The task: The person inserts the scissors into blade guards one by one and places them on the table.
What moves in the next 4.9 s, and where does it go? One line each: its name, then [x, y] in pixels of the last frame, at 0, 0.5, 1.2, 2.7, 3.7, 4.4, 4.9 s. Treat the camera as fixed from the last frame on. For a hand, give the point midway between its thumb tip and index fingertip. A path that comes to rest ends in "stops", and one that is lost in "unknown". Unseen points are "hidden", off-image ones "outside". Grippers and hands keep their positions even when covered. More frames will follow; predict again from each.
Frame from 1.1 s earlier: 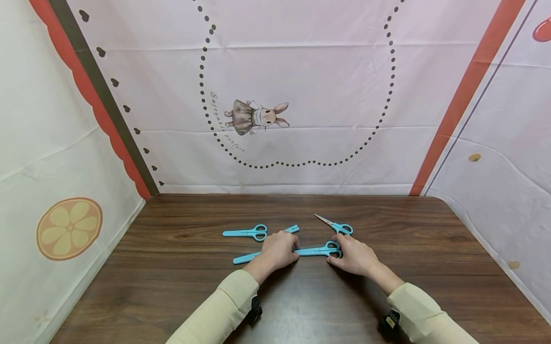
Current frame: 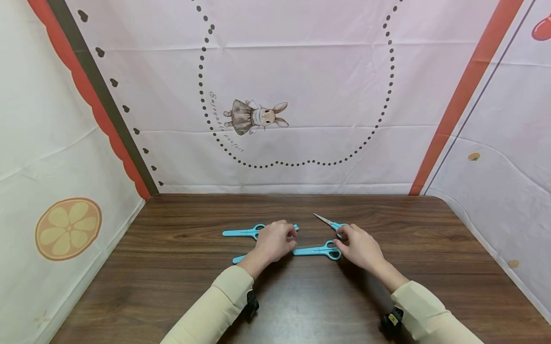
left hand: [292, 241] [289, 234] [286, 231] stops
right hand: [333, 239] [334, 232] [339, 226] [340, 228] [342, 228] stops

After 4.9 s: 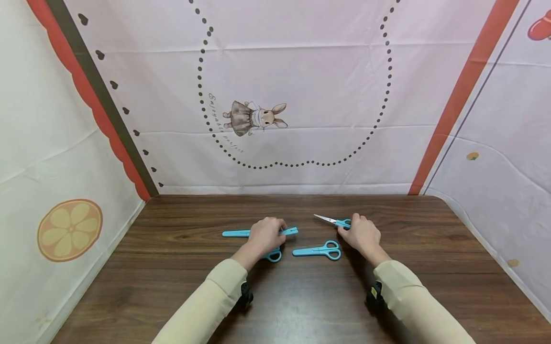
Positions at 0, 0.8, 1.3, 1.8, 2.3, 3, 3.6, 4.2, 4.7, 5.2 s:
blue scissors with metal blades: [337, 223] [336, 222] [332, 223] [329, 224] [325, 227] [318, 230] [312, 233] [307, 235] [306, 236] [303, 236]
blue blade guard: [288, 232] [280, 232] [273, 234] [268, 236] [265, 238] [263, 238] [261, 239] [265, 239] [269, 240] [272, 241]
left hand: [282, 233] [273, 234] [267, 236] [262, 238] [261, 239] [258, 239] [256, 240] [261, 241] [263, 242] [266, 242]
right hand: [345, 227] [345, 225] [340, 224] [338, 225] [333, 228] [324, 230] [319, 232] [314, 234] [312, 234] [309, 233]

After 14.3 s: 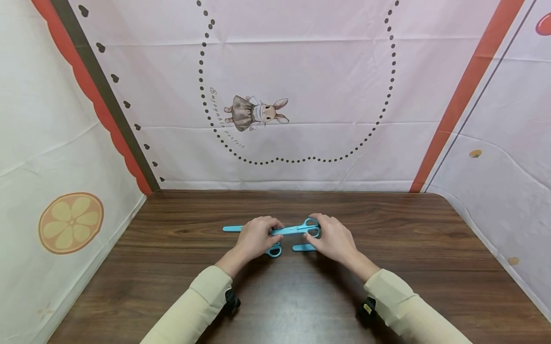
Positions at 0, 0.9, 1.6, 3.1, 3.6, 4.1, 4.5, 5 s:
blue scissors with metal blades: [301, 229] [306, 229] [310, 229] stops
blue blade guard: [285, 231] [290, 231] [295, 231] [299, 228] stops
left hand: [279, 234] [285, 233] [289, 234] stops
right hand: [304, 227] [309, 228] [314, 228] stops

